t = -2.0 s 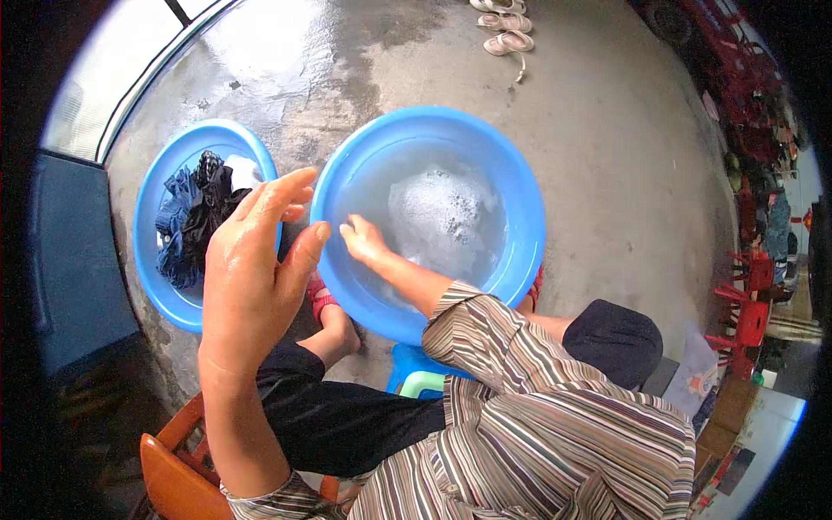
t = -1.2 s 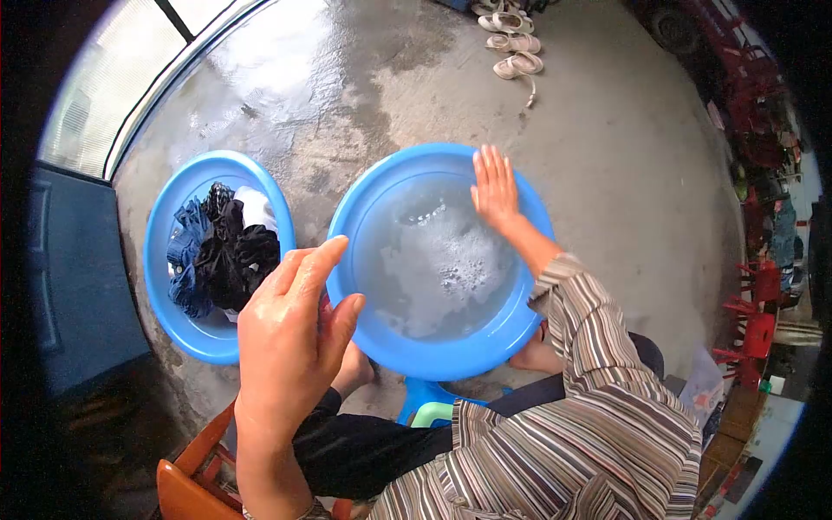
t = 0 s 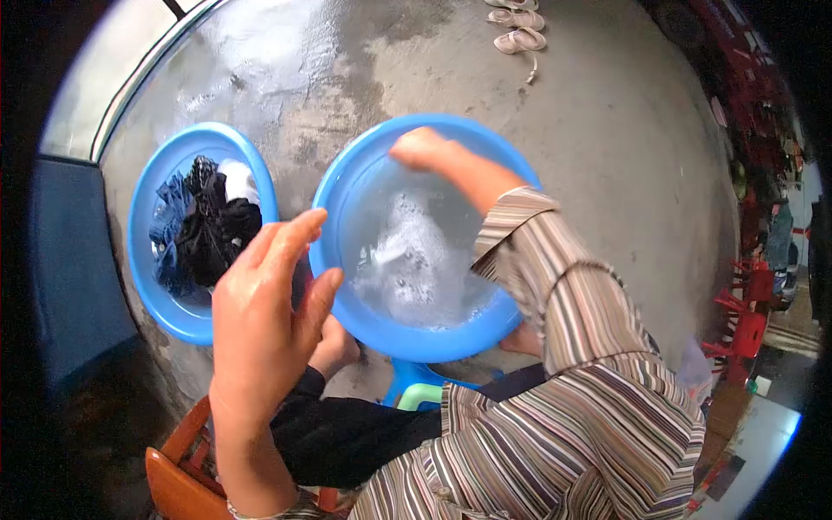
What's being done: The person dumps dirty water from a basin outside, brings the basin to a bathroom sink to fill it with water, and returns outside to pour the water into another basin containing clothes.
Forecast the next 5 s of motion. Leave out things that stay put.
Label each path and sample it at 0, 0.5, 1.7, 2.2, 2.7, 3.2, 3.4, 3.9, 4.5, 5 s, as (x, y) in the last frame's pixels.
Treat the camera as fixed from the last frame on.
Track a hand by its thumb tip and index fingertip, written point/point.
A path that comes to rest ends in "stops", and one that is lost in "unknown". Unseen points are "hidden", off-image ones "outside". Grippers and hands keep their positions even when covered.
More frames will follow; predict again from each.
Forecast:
large blue plastic basin: (426, 238) (426, 238) (438, 238) (428, 235) (426, 239) (430, 232) (432, 228) (418, 232) (497, 284) hidden
left hand: (325, 278)/(319, 216) (340, 277)/(342, 221) (344, 255)/(316, 226) (324, 267)/(304, 266) (324, 269)/(304, 271) (323, 266)/(318, 268) (320, 268)/(321, 271) (276, 264)/(283, 267) (173, 408)/(193, 407) unknown
right hand: (402, 161)/(401, 160) (470, 282)/(473, 276) (529, 209)/(538, 190) (521, 214)/(529, 208) (522, 218)/(533, 211) (520, 215)/(532, 209) (521, 204)/(525, 207) (534, 221)/(538, 225) (687, 220)/(684, 216) unknown

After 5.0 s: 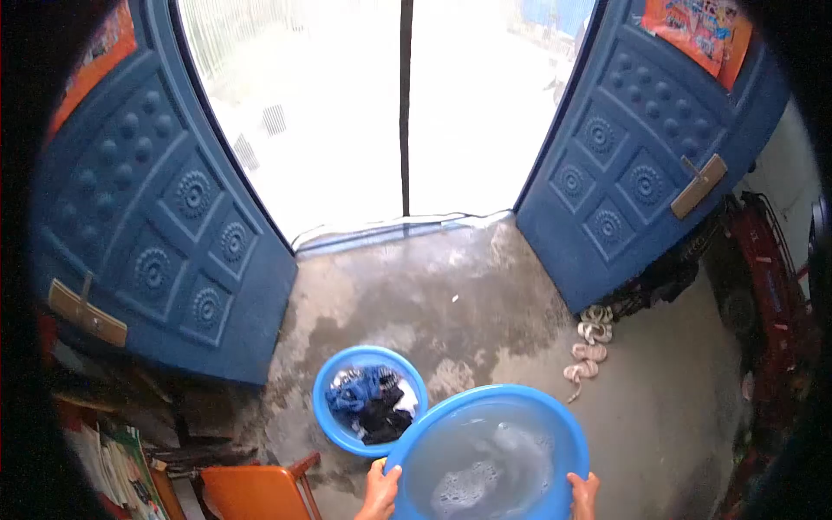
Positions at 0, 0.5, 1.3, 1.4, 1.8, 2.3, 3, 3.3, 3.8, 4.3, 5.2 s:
large blue plastic basin: (487, 461) (494, 394) (513, 231) (499, 208) (439, 147) (396, 152) (427, 177) (462, 123) (488, 90) (466, 91) (539, 166)
left hand: (399, 468)/(396, 461) (387, 434)/(390, 427) (434, 206)/(435, 210) (422, 184)/(424, 189) (364, 155)/(367, 158) (315, 180)/(321, 184) (354, 181)/(358, 188) (413, 124)/(414, 127) (442, 88)/(444, 90) (429, 72)/(430, 76) (490, 161)/(484, 170)
right hand: (570, 476)/(573, 472) (569, 368)/(570, 367) (588, 249)/(589, 252) (574, 227)/(575, 231) (502, 135)/(503, 138) (444, 126)/(449, 132) (437, 157)/(443, 163) (489, 114)/(495, 119) (526, 85)/(529, 90) (513, 103)/(515, 110) (605, 164)/(613, 169)

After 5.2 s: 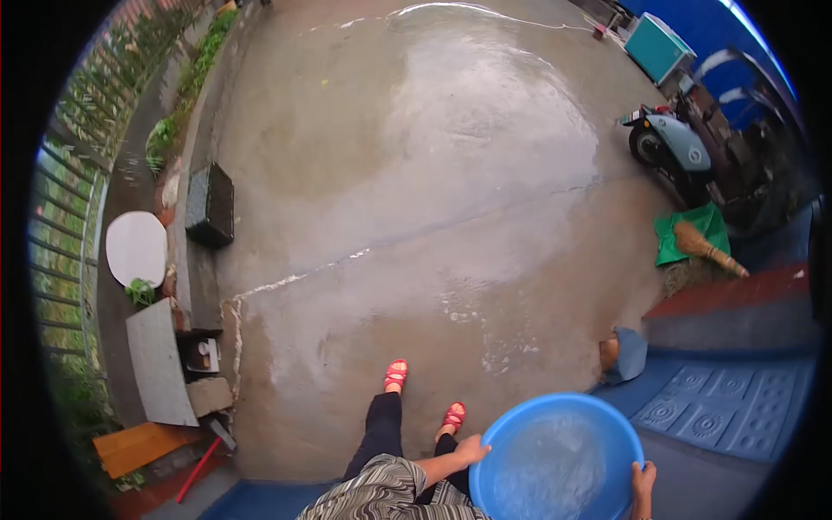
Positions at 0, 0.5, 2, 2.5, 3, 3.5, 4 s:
large blue plastic basin: (556, 464) (509, 329) (575, 427) (540, 480) outside outside outside
mesh screen door curtain: outside outside outside outside outside (384, 517) (380, 473)
left hand: (491, 448)/(482, 444) (419, 359)/(424, 355) (539, 444)/(546, 433) (518, 491)/(527, 490) outside outside (647, 506)/(642, 503)
right hand: (637, 462)/(643, 462) (572, 223)/(579, 223) (641, 394)/(639, 388) outside outside outside (375, 503)/(374, 497)

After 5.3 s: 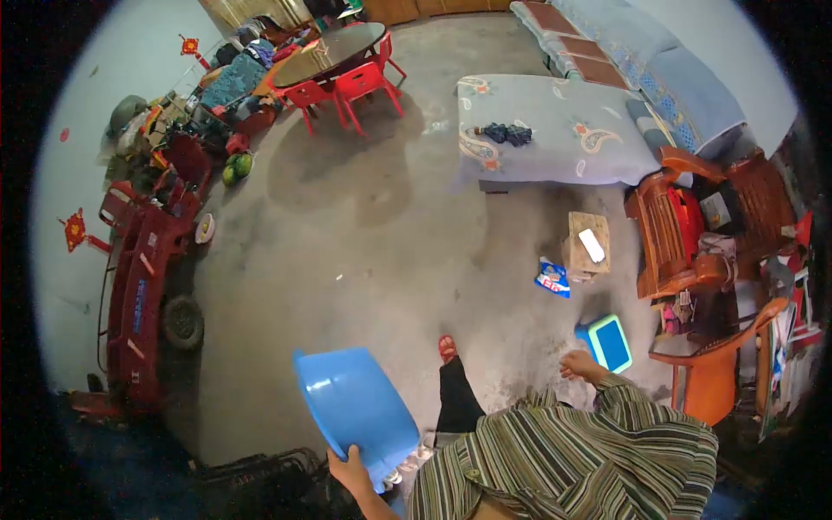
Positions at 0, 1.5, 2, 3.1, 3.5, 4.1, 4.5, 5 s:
large blue plastic basin: (355, 413) (410, 53) (416, 24) outside outside outside (337, 5) (317, 13)
left hand: (357, 450)/(345, 443) (387, 66)/(391, 65) (395, 30)/(399, 28) outside (389, 0)/outside (364, 1)/outside (341, 5)/(341, 4) (317, 14)/(317, 13)
right hand: (563, 361)/(562, 367) (433, 66)/(435, 74) (435, 34)/(437, 40) outside/(438, 0) outside outside (351, 3)/(352, 5) (329, 10)/(330, 12)

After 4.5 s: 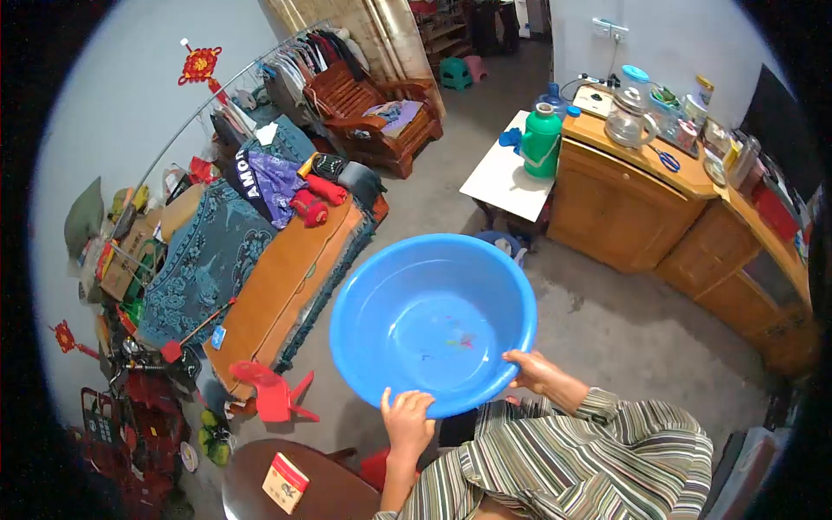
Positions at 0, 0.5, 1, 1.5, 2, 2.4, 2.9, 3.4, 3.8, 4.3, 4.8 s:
large blue plastic basin: (433, 325) (378, 204) (405, 129) (433, 83) (490, 59) (495, 52) (514, 29) (520, 22) (524, 23) (540, 21) (539, 11)
left hand: (427, 417)/(433, 404) (356, 260)/(361, 247) (378, 157)/(384, 149) (412, 101)/(415, 96) (466, 65)/(471, 63) (474, 72)/(477, 69) (497, 30)/(500, 30) (507, 20)/(510, 20) (511, 27)/(514, 25) (528, 18)/(529, 19) (533, 8)/(534, 8)
right hand: (505, 356)/(501, 360) (424, 228)/(425, 236) (432, 150)/(431, 155) (449, 94)/(449, 99) (499, 73)/(499, 77) (503, 49)/(504, 53) (515, 40)/(520, 40) (528, 32)/(530, 33) (531, 28)/(533, 30) (548, 28)/(548, 31) (550, 17)/(550, 21)

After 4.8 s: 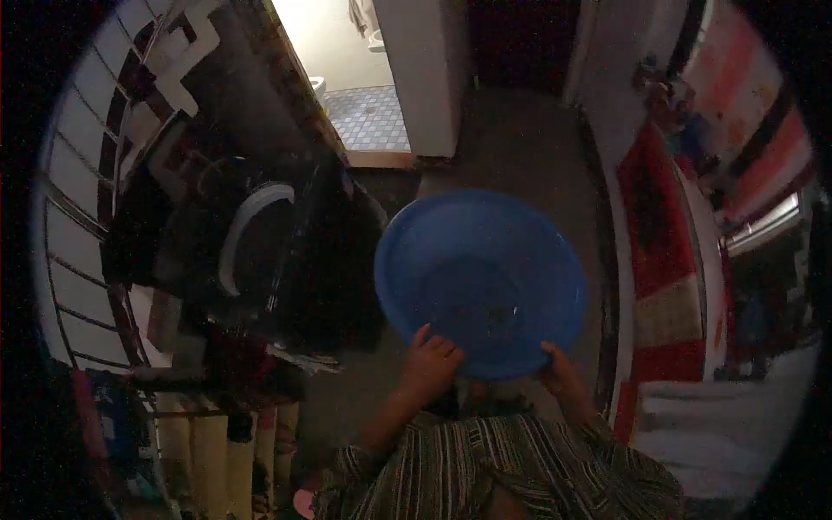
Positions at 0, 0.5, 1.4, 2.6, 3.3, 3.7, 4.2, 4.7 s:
large blue plastic basin: (480, 283) (420, 154) (351, 86) (344, 36) (341, 43) (346, 40) (351, 36) (357, 34)
left hand: (452, 360)/(457, 356) (411, 181)/(414, 175) (357, 110)/(353, 103) (333, 46)/(330, 48) (331, 41)/(326, 42) (330, 42)/(328, 43) (334, 39)/(332, 40) (341, 36)/(338, 37)
right hand: (544, 345)/(536, 341) (486, 196)/(489, 207) (384, 77)/(382, 84) (383, 55)/(382, 58) (400, 57)/(404, 53) (400, 41)/(401, 43) (404, 45)/(406, 46) (402, 49)/(403, 48)

